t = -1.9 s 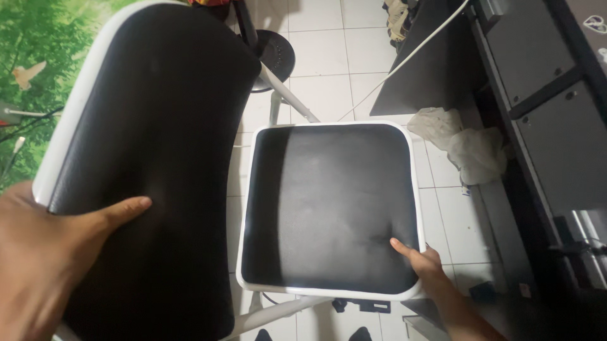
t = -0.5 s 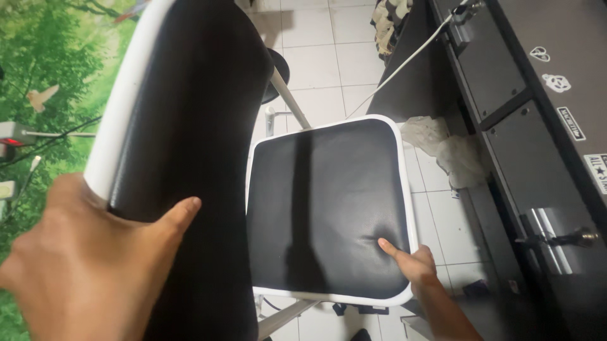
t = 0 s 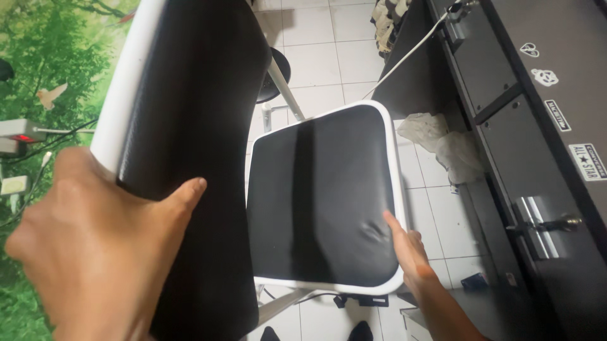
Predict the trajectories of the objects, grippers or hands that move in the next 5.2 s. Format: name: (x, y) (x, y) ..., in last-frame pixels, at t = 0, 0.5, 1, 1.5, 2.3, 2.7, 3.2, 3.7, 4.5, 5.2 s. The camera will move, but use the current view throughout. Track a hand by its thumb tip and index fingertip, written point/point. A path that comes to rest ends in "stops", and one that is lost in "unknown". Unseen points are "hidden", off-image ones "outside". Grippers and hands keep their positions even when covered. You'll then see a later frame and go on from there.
black and white folding chair: (280, 194) (268, 191) (246, 184) (222, 181) (215, 160) (198, 178) (173, 181) (148, 192) (144, 185) (139, 165)
left hand: (188, 193)/(100, 194) (175, 193)/(76, 193) (132, 187)/(5, 193) (119, 190)/outside (164, 193)/(54, 166) (133, 190)/(30, 175) (34, 154)/outside (15, 148)/outside (11, 157)/outside (10, 153)/outside
right hand: (383, 217)/(407, 236) (378, 205)/(369, 218) (343, 211)/(355, 227) (292, 233)/(320, 234) (231, 260)/(243, 243) (237, 254)/(246, 247) (203, 240)/(238, 197) (205, 249)/(220, 252) (211, 245)/(221, 248) (203, 227)/(217, 224)

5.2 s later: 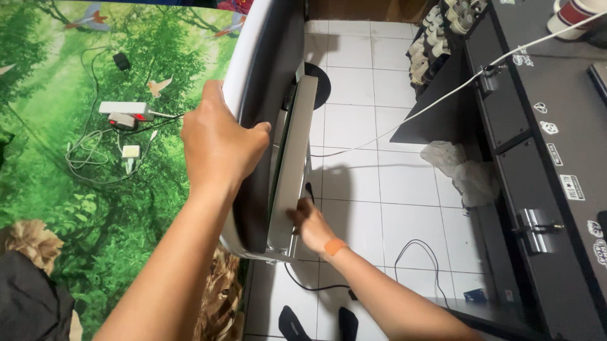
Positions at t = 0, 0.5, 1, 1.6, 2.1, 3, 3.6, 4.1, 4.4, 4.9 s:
black and white folding chair: (280, 152) (285, 147) (281, 150) (277, 154) (276, 153) (277, 154) (279, 155) (283, 159) (283, 161) (288, 161)
left hand: (264, 125)/(226, 95) (266, 130)/(230, 100) (262, 130)/(227, 101) (262, 134)/(227, 107) (260, 131)/(226, 107) (261, 134)/(228, 111) (262, 134)/(229, 111) (265, 140)/(226, 113) (273, 133)/(238, 117) (265, 142)/(244, 113)
right hand: (288, 209)/(293, 212) (287, 201)/(310, 173) (284, 201)/(308, 171) (284, 205)/(308, 174) (284, 201)/(309, 174) (285, 202)/(310, 173) (287, 201)/(311, 174) (279, 199)/(307, 184) (278, 205)/(309, 187) (286, 210)/(285, 191)

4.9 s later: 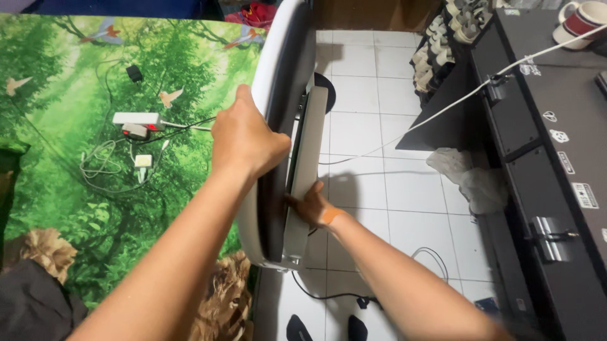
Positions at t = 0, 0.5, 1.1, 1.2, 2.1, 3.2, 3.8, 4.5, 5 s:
black and white folding chair: (294, 156) (302, 153) (306, 151) (302, 152) (313, 185) (328, 186) (332, 185) (325, 173) (313, 165)
left hand: (273, 135)/(252, 106) (291, 154)/(286, 129) (298, 143)/(297, 129) (296, 138)/(295, 130) (309, 292)/(301, 278) (335, 301)/(320, 290) (336, 300)/(314, 282) (300, 192)/(302, 188) (298, 137)/(324, 138)
right hand: (292, 207)/(290, 187) (318, 155)/(318, 162) (314, 153)/(332, 154) (315, 128)/(320, 129) (285, 122)/(301, 83) (321, 119)/(321, 86) (333, 115)/(328, 83) (346, 112)/(340, 73) (329, 116)/(333, 72)

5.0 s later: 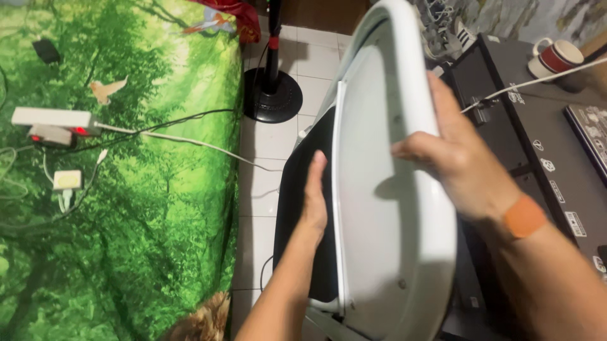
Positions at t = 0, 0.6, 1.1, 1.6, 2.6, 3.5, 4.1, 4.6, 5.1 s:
black and white folding chair: (343, 194) (323, 167) (277, 174) (264, 176) (251, 178) (250, 174) (241, 171) (241, 175) (253, 174)
left hand: (321, 150)/(338, 146) (315, 130)/(294, 81) (290, 153)/(272, 103) (262, 106)/(216, 38) (264, 122)/(244, 23) (270, 130)/(253, 28) (251, 126)/(235, 35) (265, 128)/(252, 40) (256, 116)/(237, 39)
right hand: (405, 146)/(404, 74) (325, 169)/(327, 154) (277, 179)/(279, 167) (283, 121)/(298, 103) (280, 96)/(277, 103) (279, 89)/(268, 108) (272, 92)/(272, 85) (271, 97)/(268, 79) (269, 200)/(268, 177)

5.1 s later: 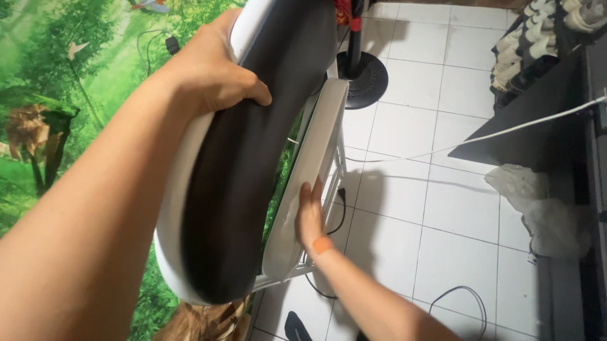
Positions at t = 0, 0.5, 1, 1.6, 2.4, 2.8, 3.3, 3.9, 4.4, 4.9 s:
black and white folding chair: (283, 161) (278, 160) (280, 149) (282, 142) (287, 141) (288, 143) (285, 145) (270, 150) (296, 141) (290, 142)
left hand: (266, 97)/(261, 27) (266, 87)/(238, 22) (246, 105)/outside (247, 87)/outside (254, 85)/outside (260, 81)/outside (265, 81)/outside (271, 80)/outside (264, 68)/outside (274, 70)/outside
right hand: (305, 193)/(316, 173) (302, 185)/(312, 177) (316, 181)/(314, 171) (301, 217)/(312, 196) (312, 192)/(334, 178) (305, 194)/(330, 179) (291, 210)/(311, 192) (311, 173)/(337, 149) (323, 214)/(329, 194) (291, 208)/(312, 200)

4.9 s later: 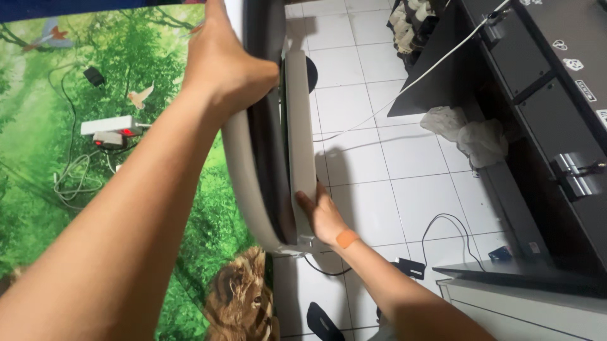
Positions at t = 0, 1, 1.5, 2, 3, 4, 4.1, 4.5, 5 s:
black and white folding chair: (283, 133) (281, 131) (278, 128) (282, 125) (273, 129) (289, 163) (284, 163) (292, 157) (308, 144)
left hand: (263, 72)/outside (259, 80)/outside (268, 79)/outside (268, 87)/(195, 19) (256, 84)/(220, 43) (275, 110)/(259, 99) (275, 109)/(259, 99) (267, 109)/(253, 101) (297, 83)/(281, 81)
right hand: (299, 192)/(308, 181) (295, 146)/(308, 123) (296, 98)/(306, 91) (297, 64)/(301, 56) (300, 116)/(306, 105) (312, 275)/(318, 256) (312, 273)/(319, 254) (317, 264)/(326, 249) (332, 237)/(343, 203)

